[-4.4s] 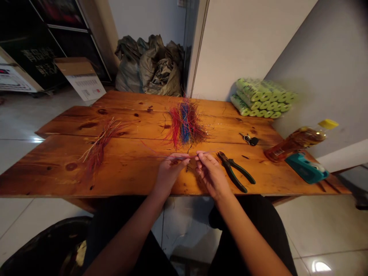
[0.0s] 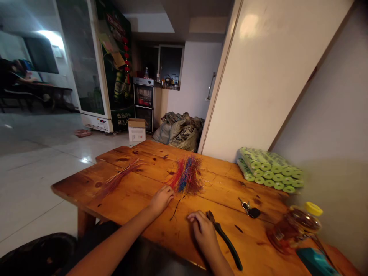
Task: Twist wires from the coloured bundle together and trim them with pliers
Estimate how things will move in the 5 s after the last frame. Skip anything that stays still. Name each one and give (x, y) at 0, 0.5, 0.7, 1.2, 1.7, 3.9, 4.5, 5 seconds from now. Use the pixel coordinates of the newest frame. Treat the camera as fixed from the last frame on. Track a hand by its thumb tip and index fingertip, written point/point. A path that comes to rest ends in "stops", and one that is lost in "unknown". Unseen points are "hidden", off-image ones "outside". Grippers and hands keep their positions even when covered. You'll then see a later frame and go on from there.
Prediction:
left hand: (173, 196)/(175, 198) (195, 255)/(204, 260) unknown
right hand: (195, 220)/(188, 221) (185, 224)/(178, 218) (203, 222)/(190, 230) (178, 272)/(176, 265) (183, 231)/(179, 252) (218, 212)/(214, 225) (227, 210)/(221, 219) unknown

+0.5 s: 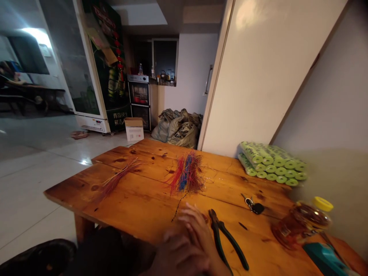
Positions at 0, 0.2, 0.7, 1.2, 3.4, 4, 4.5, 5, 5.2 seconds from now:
right hand: (188, 226)/(179, 220) (207, 224)/(193, 233) outside/(179, 274) (186, 235)/(182, 257) (222, 212)/(218, 226) (232, 209)/(225, 218) unknown

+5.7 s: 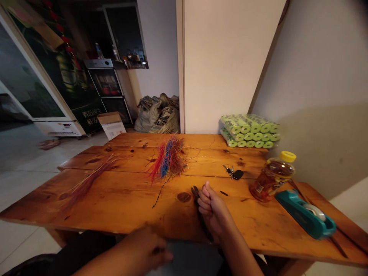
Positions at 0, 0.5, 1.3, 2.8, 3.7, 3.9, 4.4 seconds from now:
dark twisted wire: (159, 195) (161, 195) (165, 195) (160, 205) stops
thin bunch of yellow and red wire strands: hidden hidden hidden (178, 224) (190, 223) stops
left hand: (171, 248)/(167, 256) (166, 180)/(165, 183) (165, 187)/(165, 190) unknown
right hand: (206, 181)/(208, 196) (199, 183)/(201, 198) (193, 186)/(196, 202) (178, 191)/(174, 196) (190, 182)/(192, 193) stops

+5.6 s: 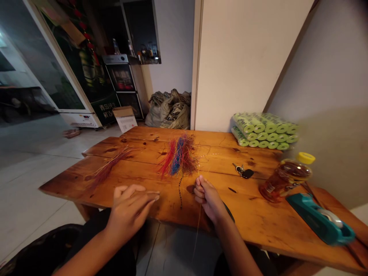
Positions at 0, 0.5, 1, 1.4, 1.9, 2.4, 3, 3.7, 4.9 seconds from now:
thin bunch of yellow and red wire strands: (200, 212) (198, 212) (197, 212) (189, 210) (177, 198) (175, 196) (176, 195) (179, 200) (200, 208)
right hand: (200, 176)/(200, 185) (200, 175)/(199, 184) (195, 177)/(195, 187) (184, 183)/(183, 195) (177, 189)/(174, 202) (175, 191)/(174, 206) (176, 193)/(178, 207) (178, 190)/(177, 199) (203, 173)/(201, 179)

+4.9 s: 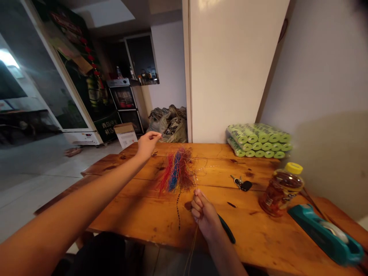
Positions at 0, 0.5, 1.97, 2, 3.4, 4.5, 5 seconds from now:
thin bunch of yellow and red wire strands: (196, 226) (197, 200) (181, 200) (181, 200) (179, 205) (161, 199) (160, 208)
left hand: (160, 134)/(161, 135) (182, 191)/(182, 194) (175, 193)/(176, 192) (176, 193)/(176, 193) (177, 202)/(179, 196) (160, 200)/(161, 194) (167, 216)/(169, 214)
right hand: (198, 188)/(197, 194) (198, 191)/(193, 195) (183, 199)/(179, 206) (183, 199)/(179, 207) (181, 201)/(182, 213) (173, 214)/(174, 226) (170, 217)/(172, 229)

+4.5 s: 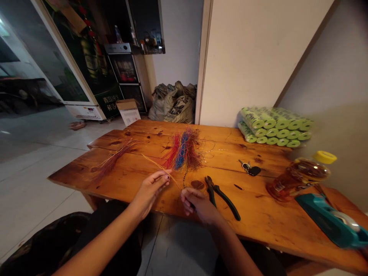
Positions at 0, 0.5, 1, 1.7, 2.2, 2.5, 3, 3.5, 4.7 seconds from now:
thin bunch of yellow and red wire strands: (171, 176) (169, 185) (161, 193) (143, 182) (154, 185) (153, 181) (162, 178) (174, 187) (175, 190)
left hand: (169, 177)/(170, 172) (176, 192)/(178, 191) (172, 202)/(170, 203) (143, 184)/(142, 179) (156, 186)/(153, 184) (153, 182)/(153, 179) (162, 179)/(161, 175) (179, 193)/(177, 185) (177, 193)/(179, 196)
right hand: (183, 191)/(184, 202) (180, 194)/(182, 204) (175, 207)/(177, 217) (200, 183)/(198, 182) (201, 188)/(198, 191) (210, 182)/(209, 184) (220, 175)/(219, 177) (193, 180)/(192, 182) (178, 192)/(178, 192)

